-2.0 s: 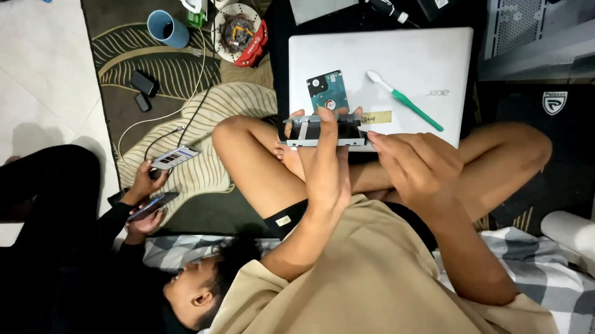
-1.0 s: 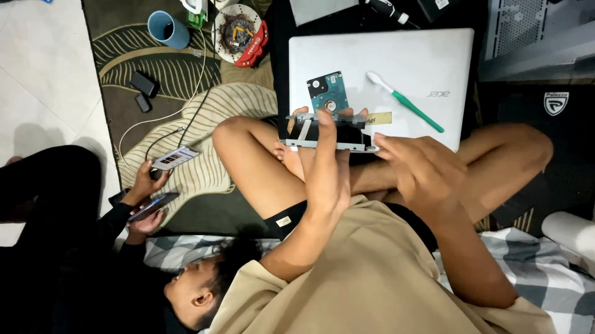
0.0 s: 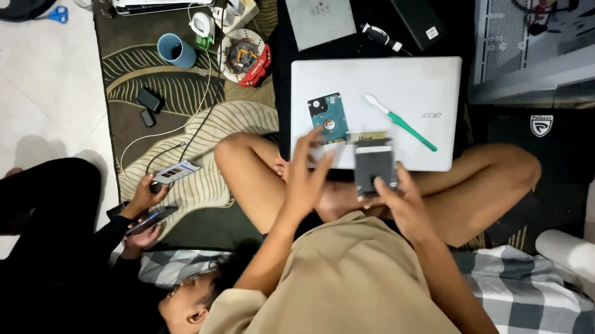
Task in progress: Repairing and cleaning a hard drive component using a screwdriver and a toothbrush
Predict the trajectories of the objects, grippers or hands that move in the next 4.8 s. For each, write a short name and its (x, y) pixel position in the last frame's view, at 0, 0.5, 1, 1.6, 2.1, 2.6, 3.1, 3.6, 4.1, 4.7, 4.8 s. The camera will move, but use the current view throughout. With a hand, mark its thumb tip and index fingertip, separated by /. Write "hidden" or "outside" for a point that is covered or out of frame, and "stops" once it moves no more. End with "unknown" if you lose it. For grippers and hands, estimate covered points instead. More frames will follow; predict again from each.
metal drive caddy with black liner: (375, 167) (391, 155) (388, 155) (361, 144) (361, 148) (346, 160) (344, 168) (346, 172) (351, 171) (334, 156) (328, 152)
2.5-inch hard drive: (328, 118) (326, 116) (306, 114) (351, 154) (361, 151) (346, 164) (352, 173) (348, 174) (354, 171) (335, 156) (329, 151)
left hand: (335, 154)/(323, 127) (344, 130)/(316, 93) (290, 118)/(296, 102) (349, 156)/(339, 149) (360, 152)/(333, 132) (322, 129)/(351, 131) (328, 137)/(354, 138) (326, 150)/(363, 157) (361, 176)/(351, 169) (337, 155)/(336, 146) (332, 155)/(329, 140)
right hand: (378, 179)/(380, 162) (388, 168)/(390, 147) (377, 174)/(386, 153) (379, 147)/(373, 136) (366, 158)/(370, 138) (347, 168)/(376, 136) (340, 204)/(351, 152) (335, 208)/(347, 152) (343, 200)/(360, 155) (372, 171)/(378, 143) (388, 158)/(393, 140)

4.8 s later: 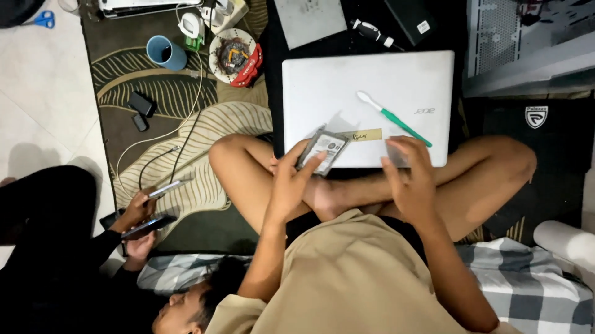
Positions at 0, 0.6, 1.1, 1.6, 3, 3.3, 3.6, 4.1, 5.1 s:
metal drive caddy with black liner: (322, 153) (333, 121) (332, 110) (327, 113) (333, 119) stops
2.5-inch hard drive: (323, 153) (334, 120) (334, 110) (330, 113) (335, 118) stops
black screwdriver bit case: (411, 17) (411, 17) (411, 17) (432, 7) (389, 184) (394, 179) (390, 179) (367, 169) (348, 166)
black and white screwdriver: (373, 33) (373, 33) (373, 33) (373, 33) (373, 33) (373, 33) (373, 33) (373, 33) outside
left hand: (326, 156)/(323, 141) (338, 129)/(333, 117) (336, 115)/(325, 103) (332, 116)/(322, 94) (351, 201)/(360, 168) (350, 203)/(358, 167) (347, 205)/(353, 167) (337, 194)/(340, 158) (332, 192)/(333, 159)
right hand: (382, 157)/(386, 138) (398, 106)/(403, 97) (399, 22)/outside (416, 59)/(439, 31) (416, 115)/(410, 128) (435, 113)/(415, 105) (419, 132)/(414, 116) (414, 100)/(411, 83) outside

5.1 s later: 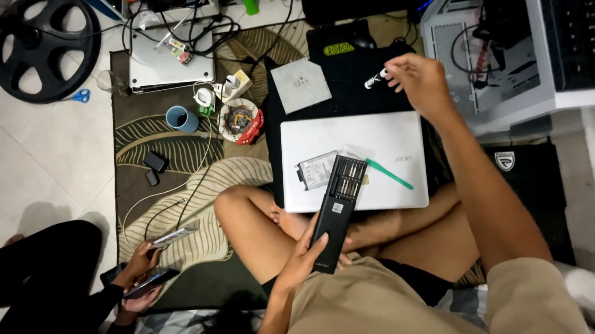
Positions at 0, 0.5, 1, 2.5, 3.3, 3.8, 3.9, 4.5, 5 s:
black screwdriver bit case: (337, 213) (335, 211) (332, 210) (360, 222) (355, 225) stops
black and white screwdriver: (377, 78) hidden hidden (374, 101) stops
left hand: (328, 239)/(328, 208) (328, 235)/(328, 205) (326, 235)/(324, 207) (346, 249)/(349, 215) (341, 252)/(345, 218) stops
right hand: (390, 70)/(387, 67) (375, 57)/(371, 63) (359, 73)/(364, 72) (383, 184)/(386, 178) (388, 192)/(396, 177) (378, 196)/(387, 179) (378, 194)/(387, 178) (377, 194)/(386, 174) (377, 195)/(391, 175)

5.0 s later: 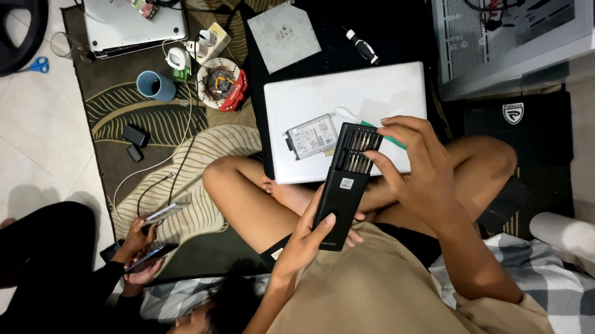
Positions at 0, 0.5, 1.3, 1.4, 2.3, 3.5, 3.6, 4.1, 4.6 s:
black screwdriver bit case: (347, 186) (347, 187) (348, 185) (344, 183) (353, 134) (391, 18) stops
black and white screwdriver: (363, 47) (363, 47) (363, 47) (363, 47) (363, 47) hidden hidden (363, 36) (357, 203)
left hand: (333, 216)/(335, 180) (332, 218)/(335, 181) (333, 215)/(335, 179) (333, 212)/(334, 175) (351, 137)/(355, 126) (367, 36)/(359, 24) (368, 38)/(356, 21) (366, 23)/outside (359, 198)/(369, 184)
right hand: (369, 154)/(384, 130) (369, 161)/(391, 137) (372, 149)/(379, 136) (385, 143)/(381, 135) (470, 141)/(464, 146) (456, 163)/(459, 159) (453, 163)/(456, 160) (458, 160)/(456, 156) (387, 168)/(391, 167)

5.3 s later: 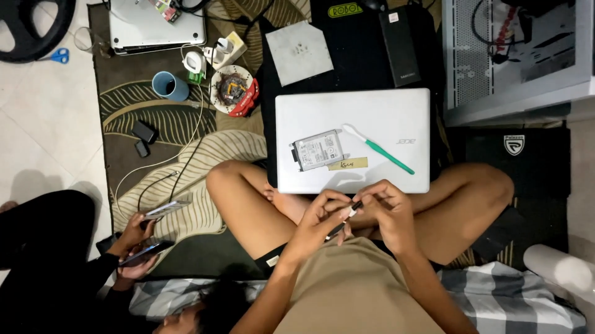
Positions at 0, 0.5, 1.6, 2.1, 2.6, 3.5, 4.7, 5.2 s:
metal drive caddy with black liner: (317, 150) (317, 150) (317, 150) (317, 150) (317, 150) (317, 150) (330, 166) (323, 167)
2.5-inch hard drive: (319, 149) (319, 149) (319, 149) (319, 149) (319, 149) (319, 149) (332, 164) (327, 166)
black and white screwdriver: (342, 221) (361, 186) (431, 179) (426, 180) (414, 190) (403, 174) (377, 155) (356, 162)
left hand: (346, 211)/(349, 198) (349, 178)/(342, 169) (348, 84)/(344, 86) (355, 171)/(364, 169) (353, 167)/(361, 168) (344, 164)/(351, 162) (326, 168)/(327, 165) (324, 168)/(327, 166)
right hand: (364, 195)/(365, 199) (364, 200)/(369, 184) (433, 183)/(460, 161) (406, 181)/(474, 178) (374, 184)/(456, 192) (379, 173)/(444, 176) (364, 164)/(397, 142) (347, 169)/(360, 152)

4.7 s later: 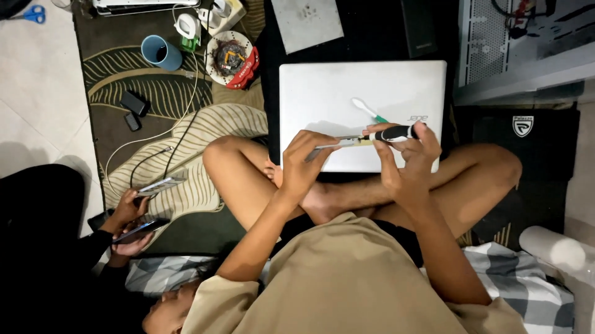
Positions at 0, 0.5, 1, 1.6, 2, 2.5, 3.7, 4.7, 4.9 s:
black and white screwdriver: (394, 134) (372, 141) (371, 140) (373, 140) (369, 134) (370, 142) (377, 143) stops
left hand: (336, 146)/(338, 143) (334, 146)/(338, 144) (331, 151)/(323, 144) (330, 151)/(325, 144) (330, 150)/(325, 144) (331, 150)/(325, 144) (339, 148)/(335, 143) stops
right hand: (378, 143)/(419, 120) (361, 147)/(379, 129) (368, 146)/(378, 129) (353, 153)/(376, 134) (357, 147)/(376, 120) (361, 148)/(373, 133) (374, 149)/(380, 135) (376, 151)/(384, 139) (376, 150)/(384, 138)

